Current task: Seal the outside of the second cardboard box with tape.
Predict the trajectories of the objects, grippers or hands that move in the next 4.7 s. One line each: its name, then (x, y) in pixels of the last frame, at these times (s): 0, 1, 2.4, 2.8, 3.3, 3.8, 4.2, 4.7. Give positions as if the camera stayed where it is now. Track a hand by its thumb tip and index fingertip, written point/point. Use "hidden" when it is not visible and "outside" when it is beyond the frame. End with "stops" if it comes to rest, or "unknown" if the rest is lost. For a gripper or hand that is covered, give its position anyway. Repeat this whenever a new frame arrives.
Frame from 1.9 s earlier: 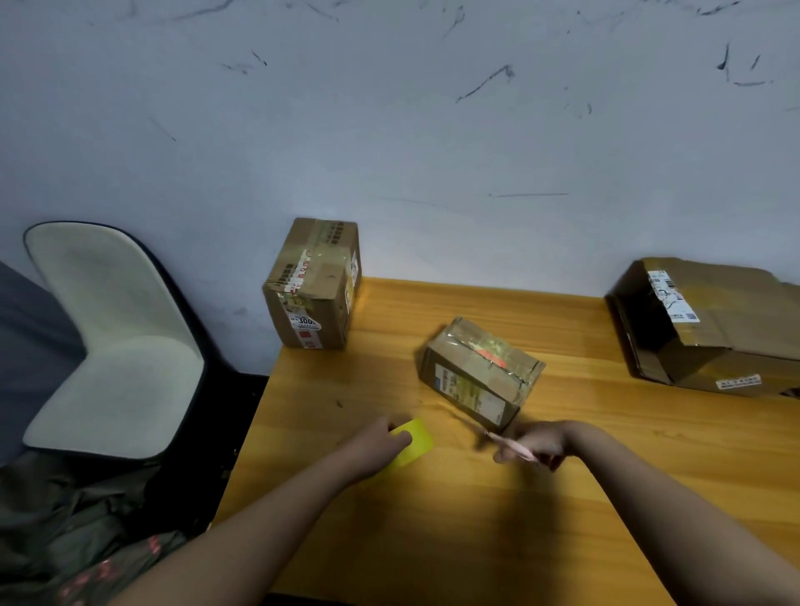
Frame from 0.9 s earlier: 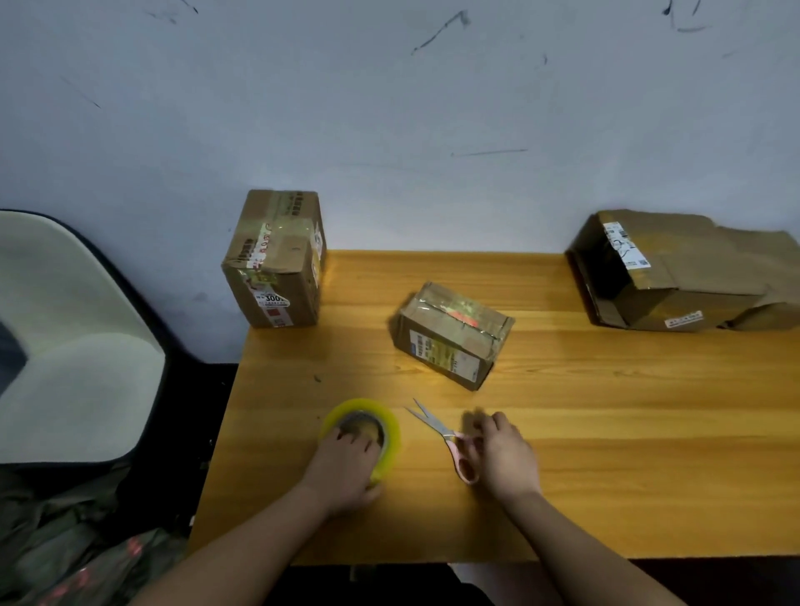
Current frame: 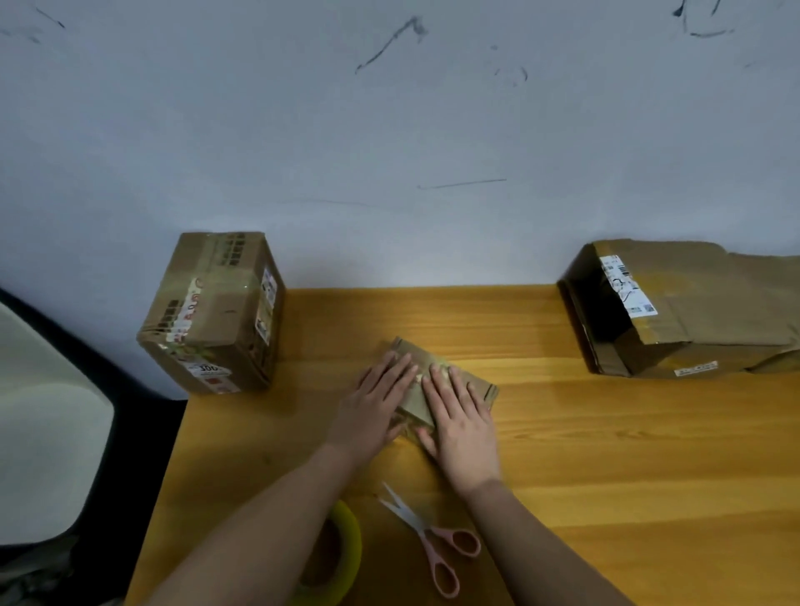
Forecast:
small cardboard box with orange mark: (435, 387) (428, 428) (424, 426) (409, 426) (427, 432) (429, 430) (415, 392) (344, 337)
left hand: (401, 441)/(408, 375) (393, 461)/(397, 395) (412, 392)/(369, 377) (408, 433)/(363, 391) (427, 422)/(437, 446) (416, 417)/(414, 444) (433, 429)/(403, 430) (274, 375)/(285, 366)
right hand: (418, 425)/(429, 382) (414, 458)/(416, 411) (446, 407)/(473, 392) (409, 419)/(419, 383) (428, 400)/(450, 417) (459, 439)/(456, 436) (447, 401)/(442, 417) (343, 330)/(339, 362)

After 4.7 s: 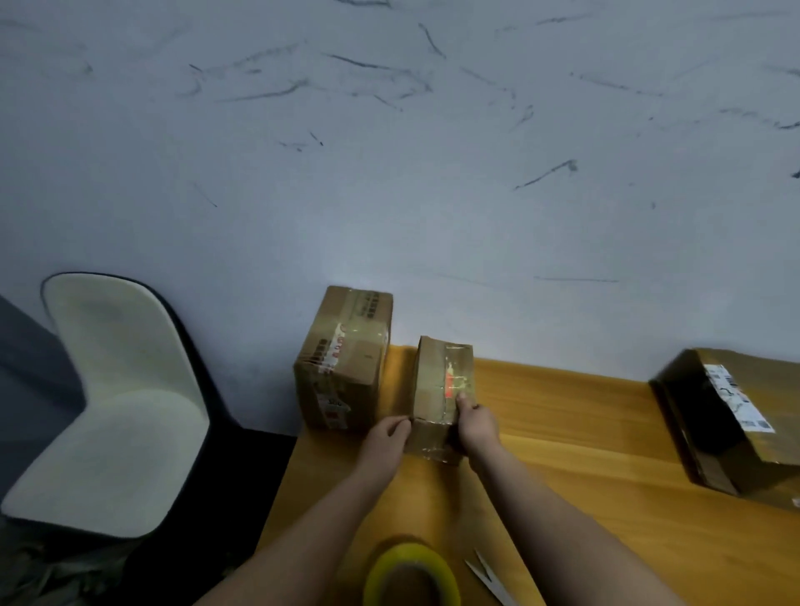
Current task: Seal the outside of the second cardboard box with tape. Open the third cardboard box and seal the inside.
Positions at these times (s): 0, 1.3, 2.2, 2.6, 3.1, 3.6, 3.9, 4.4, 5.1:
small cardboard box with orange mark: (441, 396) (416, 358) (407, 363) stops
open cardboard box with white label: (738, 422) (738, 422) (738, 422) (738, 422) (753, 422) (733, 424) (690, 422) (588, 443) (520, 444)
left hand: (407, 418)/(412, 412) (431, 422)/(433, 383) (617, 488)/(620, 451) outside/(745, 452) outside/(762, 461) outside/(770, 469) (763, 451)/(735, 474) (623, 478)/(599, 504) (561, 513)/(507, 489)
right hand: (458, 390)/(448, 418) (498, 428)/(487, 445) (703, 461)/(695, 494) outside outside outside outside (698, 472)/(710, 460) (631, 511)/(616, 507)

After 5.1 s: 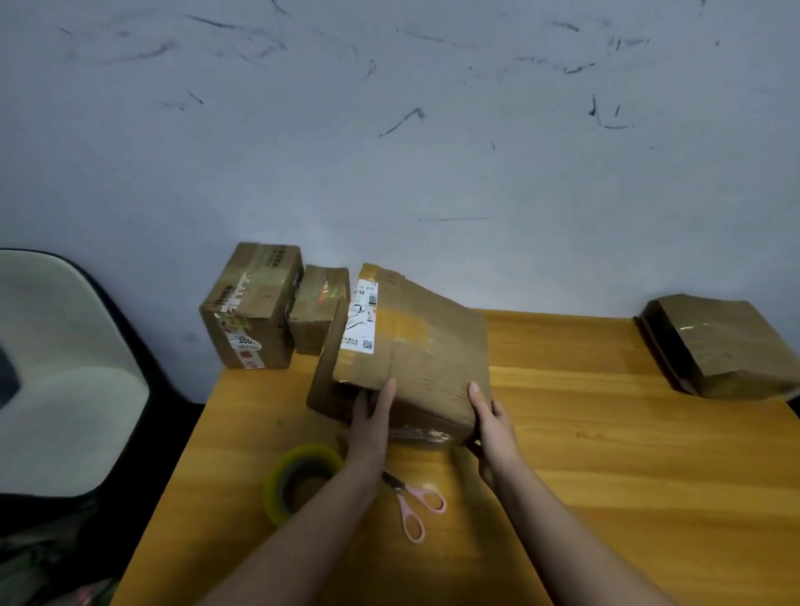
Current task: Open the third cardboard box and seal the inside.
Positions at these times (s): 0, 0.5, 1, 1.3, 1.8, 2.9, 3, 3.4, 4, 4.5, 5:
open cardboard box with white label: (404, 357) (402, 356) (433, 378) (431, 381) (437, 374) (433, 392) (432, 393) (437, 389) (428, 382) (424, 381) (438, 384)
left hand: (393, 378)/(370, 378) (418, 410)/(396, 370) (434, 438)/(429, 394) (414, 434)/(406, 395) (400, 385)/(386, 349) (392, 338)/(389, 321) (388, 329)/(396, 302) (452, 416)/(434, 387) (426, 402)/(425, 387) (420, 398)/(410, 388) (437, 408)/(417, 390)
right hand: (467, 384)/(468, 390) (455, 404)/(434, 410) (469, 419)/(444, 424) (482, 411)/(456, 417) (486, 370)/(491, 364) (478, 391)/(450, 359) (476, 411)/(451, 371) (479, 406)/(484, 393) (431, 402)/(442, 401) (414, 397)/(431, 393) (429, 399)/(446, 395)

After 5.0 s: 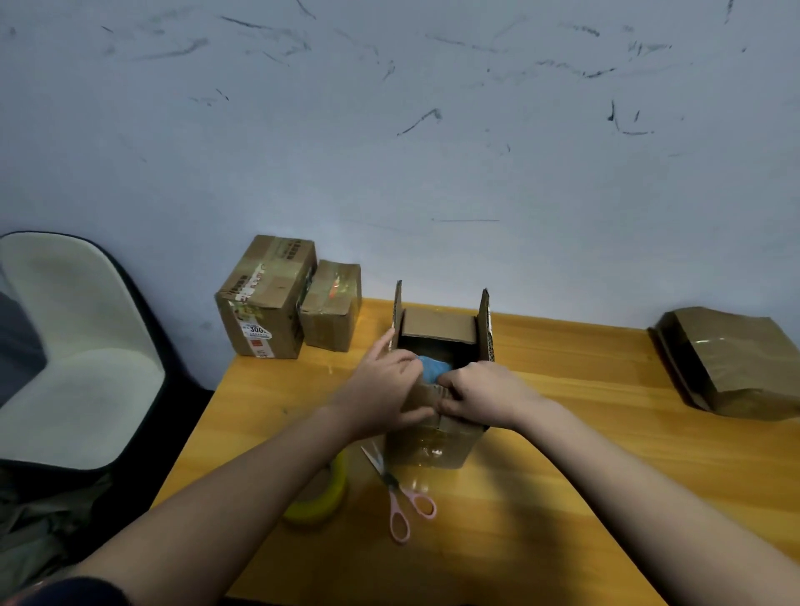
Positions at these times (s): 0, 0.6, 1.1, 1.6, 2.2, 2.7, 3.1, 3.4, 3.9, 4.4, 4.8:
yellow tape roll: (315, 490) (302, 476) (299, 475) (276, 454) (295, 380) (299, 364) (287, 350) (289, 347) (284, 347) (301, 356) (306, 380)
left hand: (436, 403)/(417, 384) (275, 435)/(275, 420) (208, 468)/(233, 454) (259, 444)/(285, 433) (311, 395)/(303, 375) (325, 366)/(304, 360) (322, 372)/(298, 360) (318, 361)/(295, 352) (322, 368)/(298, 357) (338, 351)/(307, 350) (335, 358)/(311, 364)
right hand: (428, 394)/(445, 392) (328, 455)/(335, 460) (313, 507)/(306, 470) (280, 431)/(288, 426) (309, 361)/(335, 326) (341, 334)/(335, 325) (348, 325)/(345, 328) (364, 323)/(356, 309) (346, 327)/(343, 327) (346, 317)/(354, 325) (340, 337)/(346, 322)

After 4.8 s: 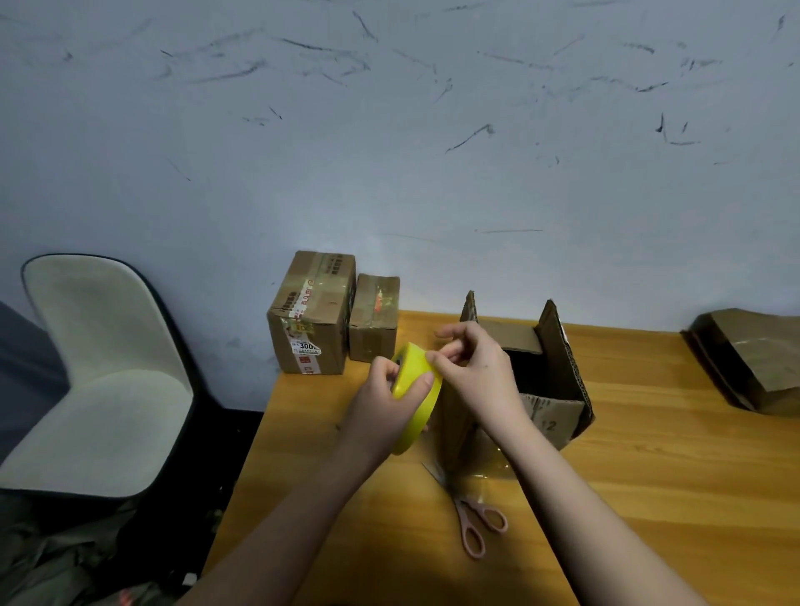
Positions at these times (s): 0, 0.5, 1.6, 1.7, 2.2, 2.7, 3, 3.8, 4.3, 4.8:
yellow tape roll: (414, 396) (404, 392) (382, 387) (383, 388) (396, 400) (383, 436) (386, 440) (374, 464) (381, 462) (385, 480)
left hand: (435, 373)/(407, 380) (430, 393)/(402, 383) (421, 385)/(391, 374) (419, 381)/(387, 372) (426, 385)/(394, 384) (402, 386)/(391, 402) (407, 411)/(412, 420) (397, 412)/(401, 431) (397, 429)/(398, 438) (398, 451)/(405, 466)
right hand: (430, 352)/(436, 336) (430, 354)/(426, 356) (430, 346)/(432, 350) (428, 346)/(428, 350) (423, 352)/(434, 355) (396, 358)/(407, 343) (411, 355)/(423, 334) (420, 334)/(444, 319) (423, 341)/(439, 323) (403, 384)/(409, 363)

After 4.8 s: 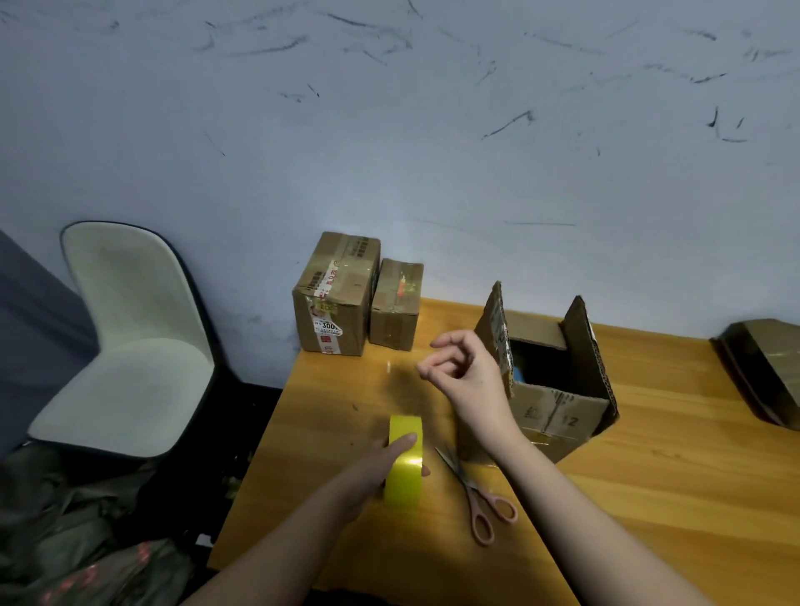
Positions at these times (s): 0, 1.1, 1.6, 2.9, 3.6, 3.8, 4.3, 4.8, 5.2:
yellow tape roll: (404, 460) (390, 477) stops
pink-handled scissors: (474, 491) (474, 491) (471, 487) (439, 473) (433, 467) (435, 467) (437, 466) (438, 467) (454, 450)
left hand: (415, 434)/(421, 449) (409, 406)/(422, 397) (407, 408)/(419, 417) (395, 405)/(407, 417) (395, 409)/(406, 421) (393, 400)/(404, 412) (390, 469)/(370, 399) (393, 470)/(366, 399) (390, 475)/(362, 405)
right hand: (427, 368)/(435, 347) (410, 396)/(402, 372) (475, 483)/(483, 485) (440, 517)/(471, 478) (440, 493)/(469, 472) (444, 489)/(470, 470) (446, 486)/(474, 474) (438, 494)/(468, 484) (458, 479)/(474, 479)

